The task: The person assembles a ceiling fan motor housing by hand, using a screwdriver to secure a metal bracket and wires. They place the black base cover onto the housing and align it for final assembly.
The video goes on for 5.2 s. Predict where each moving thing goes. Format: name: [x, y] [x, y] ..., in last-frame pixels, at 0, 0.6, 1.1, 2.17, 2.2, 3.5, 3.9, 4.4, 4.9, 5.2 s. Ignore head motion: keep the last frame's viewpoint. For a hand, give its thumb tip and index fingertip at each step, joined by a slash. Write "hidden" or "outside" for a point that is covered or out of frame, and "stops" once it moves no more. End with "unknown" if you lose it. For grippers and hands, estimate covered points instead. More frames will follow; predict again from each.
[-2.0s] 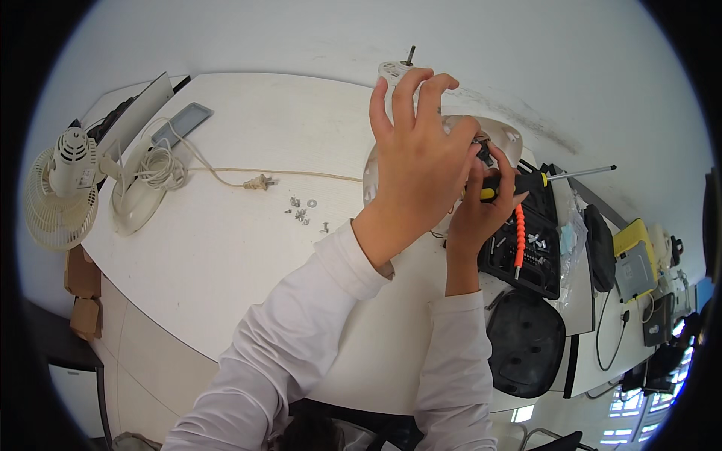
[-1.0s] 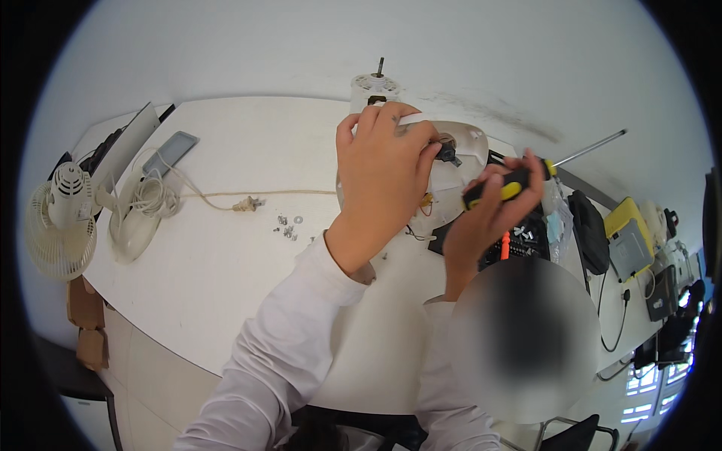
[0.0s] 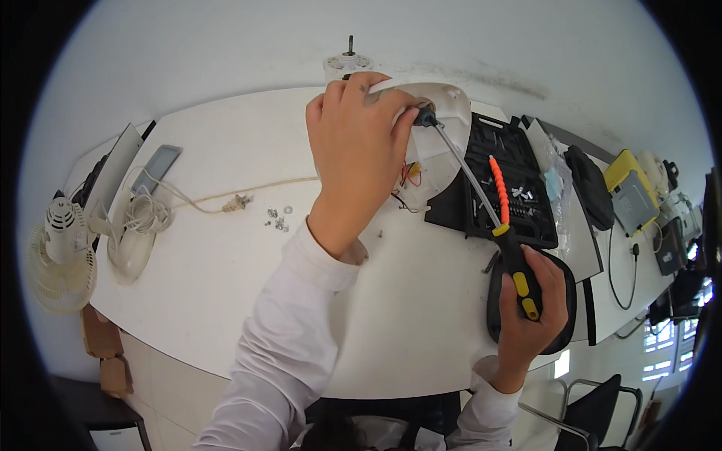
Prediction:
black and yellow screwdriver: [502, 232] [490, 224] [480, 224] [497, 216] [496, 216] [511, 201] [503, 205] [505, 200] [550, 202] [535, 221]
right hand: [506, 279]/[526, 251] [494, 268]/[512, 242] [484, 269]/[503, 242] [506, 285]/[523, 242] [508, 289]/[524, 241] [536, 277]/[558, 230] [527, 283]/[554, 238] [533, 276]/[565, 235] [593, 271]/[595, 239] [574, 270]/[573, 248]

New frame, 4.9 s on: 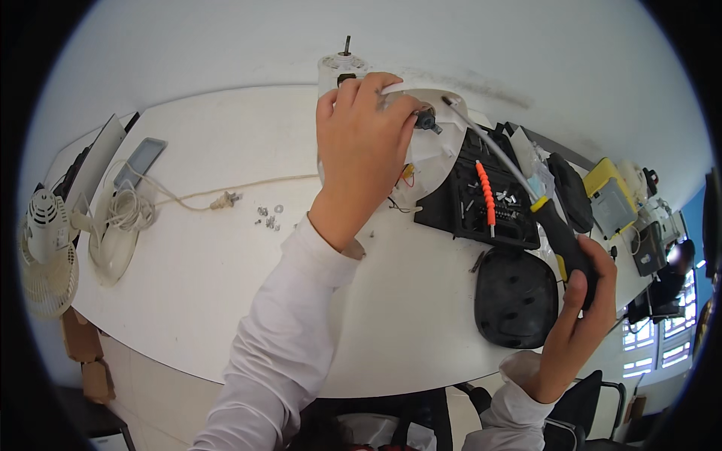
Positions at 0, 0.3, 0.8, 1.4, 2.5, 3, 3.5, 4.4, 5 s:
black and yellow screwdriver: [541, 206] [524, 224] [514, 217] [499, 224] [507, 215] [511, 212] [513, 210] [506, 213] [512, 212]
right hand: [581, 267]/[581, 240] [562, 268]/[559, 248] [551, 261]/[549, 240] [512, 278]/[531, 251] [523, 274]/[543, 248] [539, 258]/[547, 242] [544, 256]/[554, 235] [530, 271]/[545, 245] [539, 275]/[544, 249]

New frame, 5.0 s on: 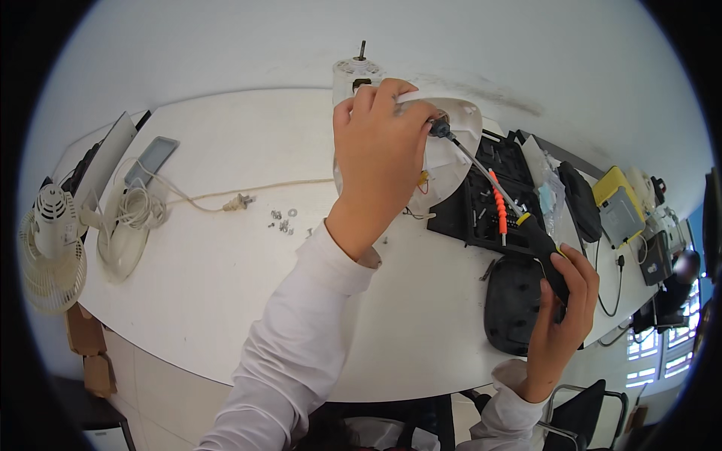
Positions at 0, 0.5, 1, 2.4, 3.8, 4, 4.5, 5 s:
black and yellow screwdriver: [525, 221] [517, 224] [520, 220] [517, 220] [510, 219] stops
right hand: [549, 283]/[556, 258] [533, 286]/[532, 267] [538, 292]/[528, 274] [540, 289]/[544, 269] [528, 296]/[560, 264] [526, 297]/[557, 263] [535, 293]/[563, 256] [532, 287]/[554, 256]

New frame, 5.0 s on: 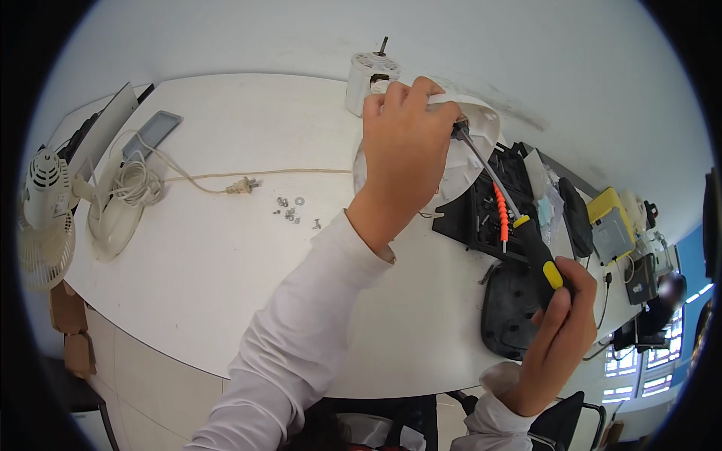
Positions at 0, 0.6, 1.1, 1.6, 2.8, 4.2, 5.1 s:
right hand: [536, 292]/[558, 265] [555, 279]/[574, 254] [552, 276]/[583, 245] [554, 281]/[565, 249] [536, 298]/[575, 254] [512, 291]/[564, 231] [527, 279]/[567, 252]

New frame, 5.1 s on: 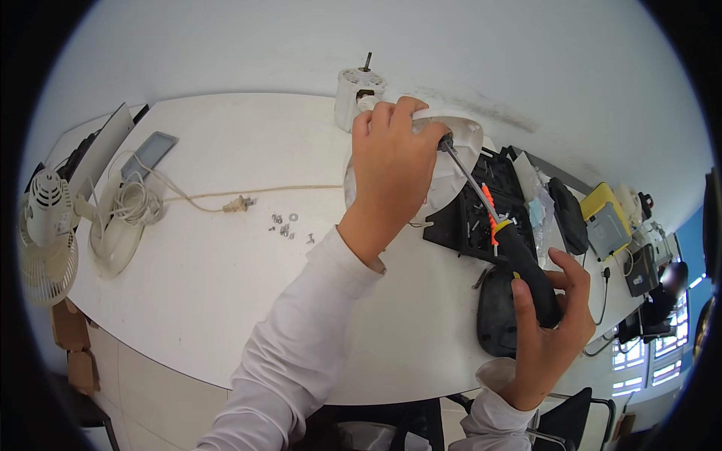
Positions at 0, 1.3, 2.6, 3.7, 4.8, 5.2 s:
black and yellow screwdriver: [503, 227] [517, 241] [505, 242] [501, 241] [507, 238] [504, 237]
right hand: [515, 280]/[553, 252] [532, 288]/[544, 269] [520, 288]/[532, 269] [515, 294]/[532, 277] [531, 285]/[538, 268] [510, 292]/[536, 266]

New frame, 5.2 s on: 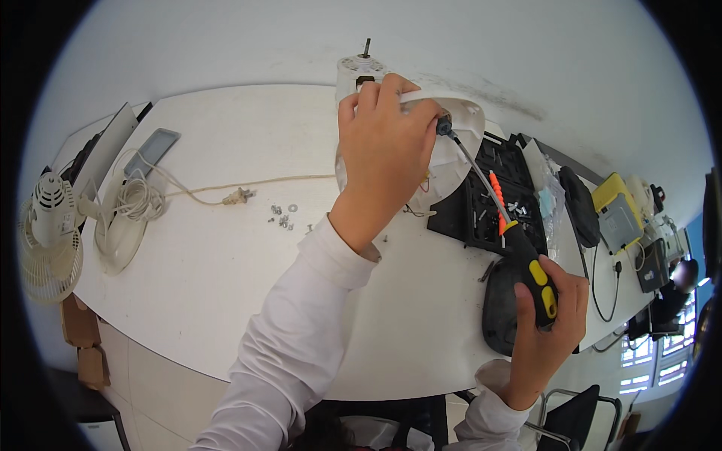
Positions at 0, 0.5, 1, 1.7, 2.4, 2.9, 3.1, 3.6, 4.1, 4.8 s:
black and yellow screwdriver: [511, 228] [503, 235] [506, 232] [486, 247] [479, 242] [504, 231] [501, 234] [499, 233] [497, 235] [486, 240]
right hand: [517, 287]/[545, 260] [514, 288]/[537, 259] [536, 275]/[521, 268] [498, 296]/[492, 273] [471, 294]/[499, 261] [506, 283]/[525, 249] [518, 275]/[507, 257] [528, 272]/[489, 252] [501, 280]/[506, 254] [502, 262]/[482, 253]

